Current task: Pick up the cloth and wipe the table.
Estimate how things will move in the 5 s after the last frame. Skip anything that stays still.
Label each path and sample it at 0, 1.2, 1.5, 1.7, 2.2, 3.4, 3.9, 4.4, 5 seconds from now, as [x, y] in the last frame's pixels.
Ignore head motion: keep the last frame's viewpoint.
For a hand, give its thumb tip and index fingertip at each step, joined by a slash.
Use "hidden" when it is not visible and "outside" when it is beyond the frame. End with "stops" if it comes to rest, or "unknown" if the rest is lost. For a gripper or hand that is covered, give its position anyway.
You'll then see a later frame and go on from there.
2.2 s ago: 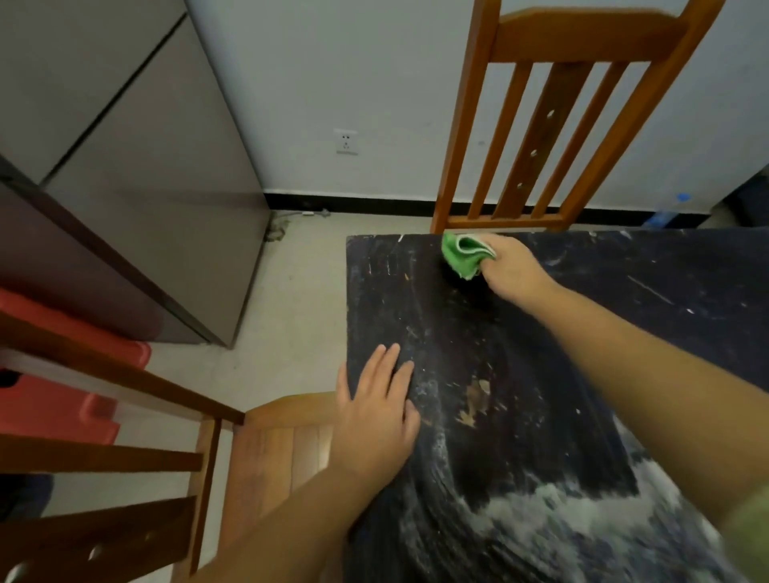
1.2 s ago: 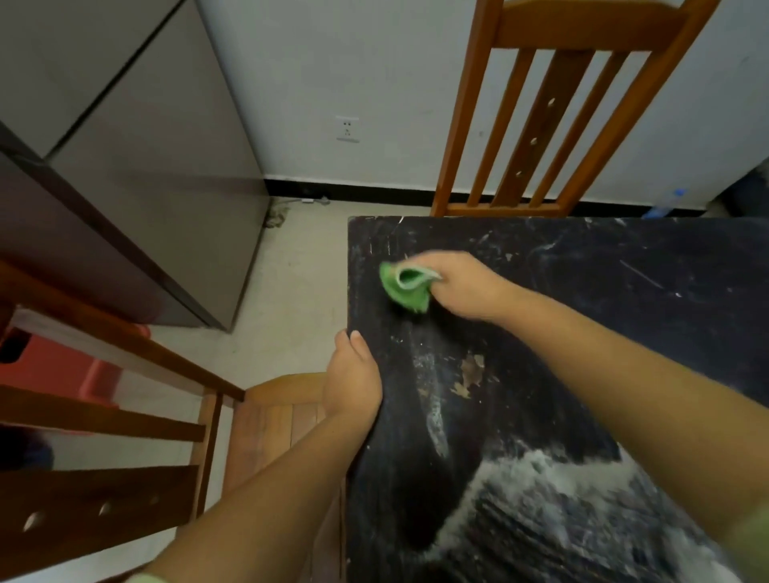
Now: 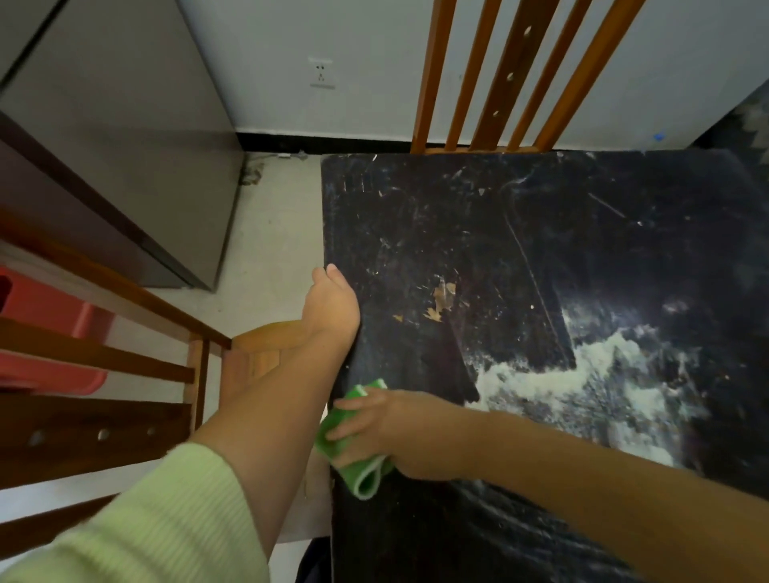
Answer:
green cloth: [354, 442] [460, 253] [520, 461] [542, 379] [556, 480] [602, 385] [644, 303] [684, 294] [713, 306]
white powder: [577, 391] [577, 391] [638, 428] [637, 489] [650, 425] [634, 501] stops
left hand: [326, 263]/[327, 276] [324, 262]/[320, 277] [324, 264]/[320, 276] [366, 279]/[349, 245] [477, 313]/[476, 279] [488, 308]/[477, 280] stops
right hand: [374, 442]/[324, 441] [487, 252]/[455, 235] [541, 471]/[488, 454] [551, 369]/[518, 364] [589, 496]/[532, 469] [616, 399]/[583, 375] [664, 319]/[633, 298] [713, 309]/[675, 287] [739, 319]/[703, 299]

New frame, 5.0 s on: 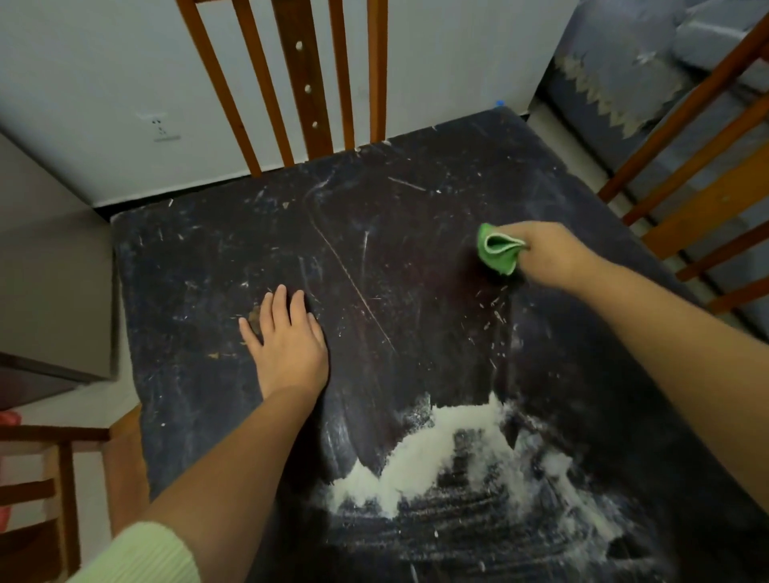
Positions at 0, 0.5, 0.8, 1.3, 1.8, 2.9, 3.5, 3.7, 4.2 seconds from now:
green cloth: [499, 249] [512, 343] [468, 399] [441, 363] [531, 372] [530, 508] [587, 532] [676, 528] [484, 581]
white powder: [439, 454] [439, 454] [413, 469] [394, 555] [394, 555] [394, 555] [394, 555] [394, 555] [393, 563]
left hand: [305, 315]/[295, 292] [305, 315]/[296, 294] [307, 317]/[297, 294] [323, 320]/[316, 293] [424, 356]/[427, 323] [427, 363]/[430, 330] stops
right hand: [518, 254]/[492, 244] [529, 345]/[503, 338] [471, 416]/[454, 395] [437, 380]/[429, 361] [542, 381]/[521, 360] [526, 512]/[511, 493] [595, 539]/[576, 508] [672, 554]/[666, 520] outside/[495, 527]

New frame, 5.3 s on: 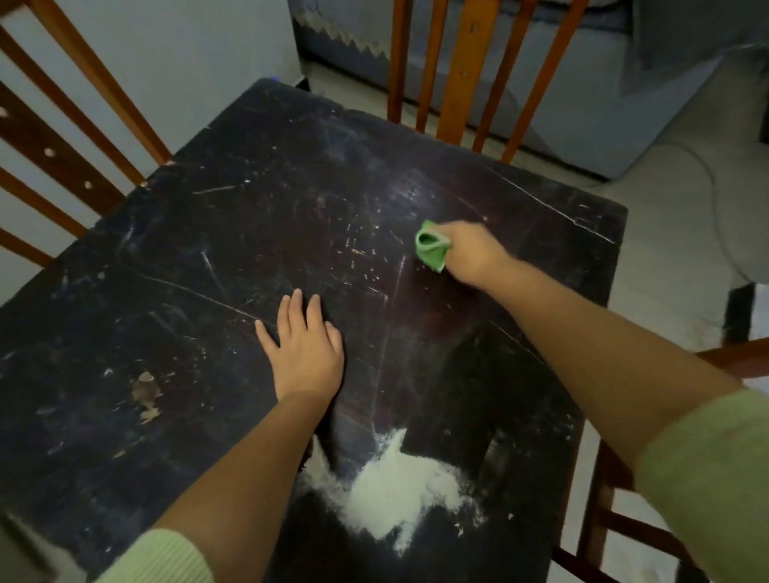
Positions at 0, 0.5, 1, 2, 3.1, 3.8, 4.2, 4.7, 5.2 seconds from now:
green cloth: [431, 245] [409, 235] [420, 300] [462, 435] [488, 532] outside [395, 395] [354, 413] outside
white powder: [392, 490] [392, 490] [392, 490] [392, 490] [392, 490] [378, 500] [380, 512] [380, 512] outside
left hand: [324, 324]/[311, 296] [326, 323]/[312, 296] [320, 315]/[313, 295] [316, 320]/[314, 303] outside/[263, 552] outside/[257, 552] outside/[254, 552] [303, 582]/[261, 550] outside/[270, 559]
right hand: [441, 250]/[427, 243] [419, 245]/[404, 236] [422, 307]/[407, 292] [462, 440]/[442, 429] [504, 557]/[471, 506] outside [409, 403]/[382, 385] [379, 404]/[338, 399] outside

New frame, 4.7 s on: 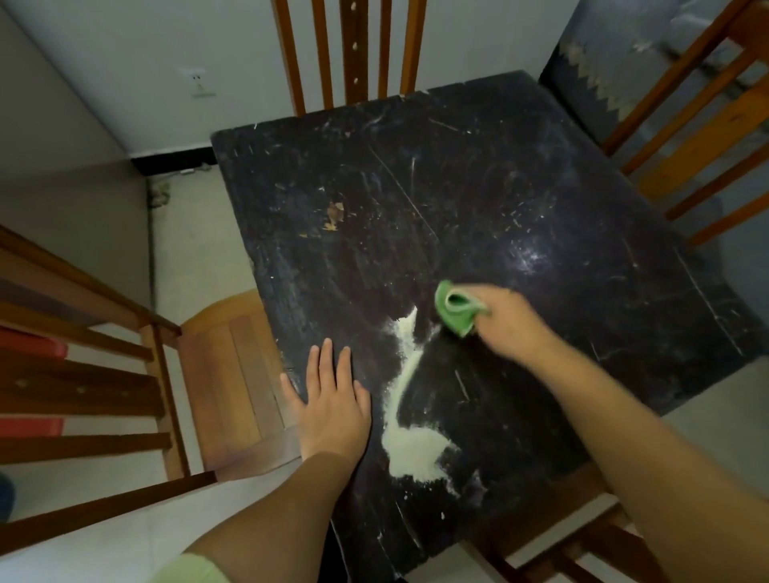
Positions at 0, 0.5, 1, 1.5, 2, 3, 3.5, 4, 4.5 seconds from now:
green cloth: [457, 308] [418, 444] [375, 337] [438, 316] [498, 276] [411, 242] [393, 409] [306, 360] [361, 247]
white powder: [413, 442] [398, 462] [418, 448] [418, 448] [418, 448] [418, 448] [420, 459] [420, 452] [420, 452]
left hand: [354, 382]/[340, 347] [353, 380]/[341, 356] [355, 378]/[339, 349] [356, 381]/[341, 360] [357, 380]/[341, 351] [354, 386]/[342, 362] [338, 376]/[322, 342] [265, 360]/[270, 347] [279, 354]/[282, 354]
right hand: [478, 312]/[452, 292] [420, 458]/[380, 434] [398, 348]/[349, 323] [455, 316]/[423, 296] [512, 299]/[490, 268] [433, 245]/[407, 223] [422, 412]/[363, 410] [336, 359]/[282, 348] [391, 243]/[351, 230]

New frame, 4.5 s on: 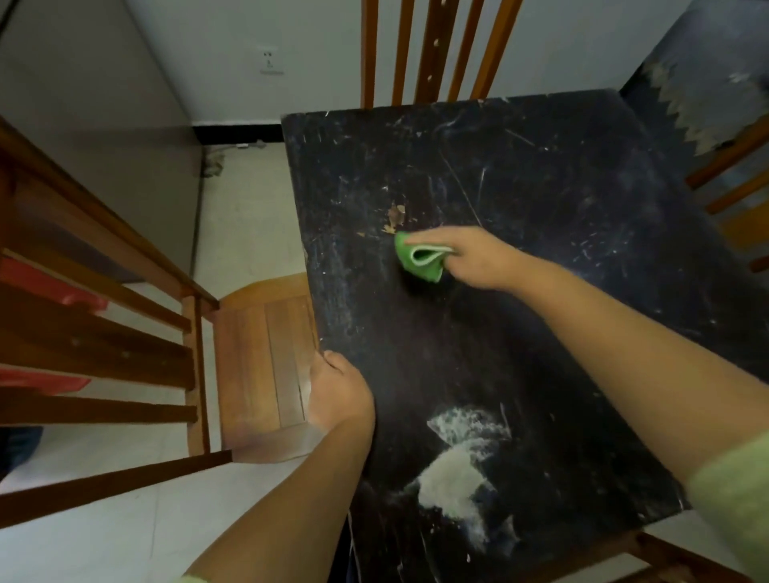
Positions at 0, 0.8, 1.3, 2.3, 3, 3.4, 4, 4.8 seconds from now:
green cloth: [421, 257] [464, 317] [514, 354] [454, 494] [429, 468] [474, 420] [461, 330] [449, 455]
white powder: [454, 475] [454, 475] [454, 475] [435, 485] [443, 536] [444, 500] [444, 500] [438, 516]
left hand: [321, 354]/[321, 353] [323, 350]/[320, 354] [321, 350]/[319, 354] [327, 344]/[330, 353] [327, 347]/[331, 360] [322, 352]/[322, 355] [324, 345]/[322, 345] [355, 340]/[363, 354]
right hand: [454, 258]/[413, 238] [485, 333]/[449, 303] [544, 376]/[518, 335] [476, 518]/[475, 456] [451, 486]/[423, 439] [501, 425]/[473, 394] [465, 347]/[445, 314] [455, 466]/[437, 424]

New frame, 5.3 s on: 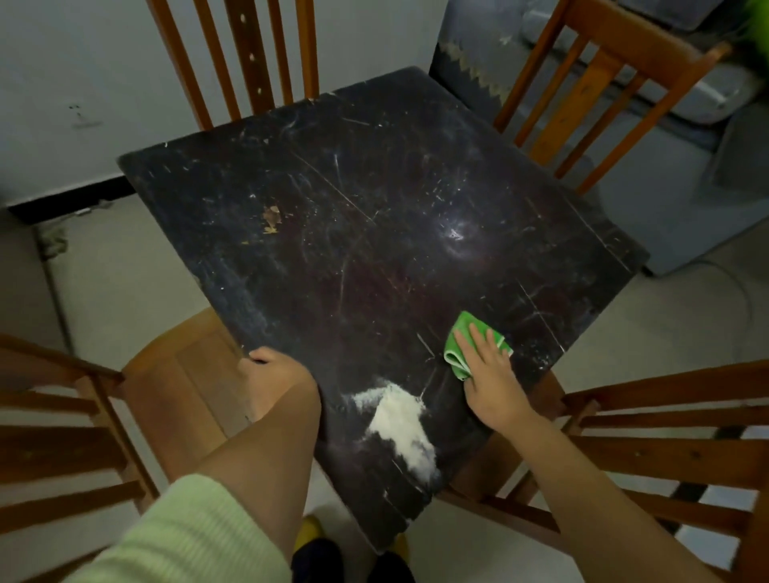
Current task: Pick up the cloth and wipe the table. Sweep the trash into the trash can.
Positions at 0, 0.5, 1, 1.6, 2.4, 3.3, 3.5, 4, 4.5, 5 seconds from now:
left hand: [248, 354]/[252, 362] [298, 408]/[286, 393] outside unknown
right hand: [469, 375]/[461, 325] [358, 373]/[352, 357] outside outside outside outside outside outside outside outside

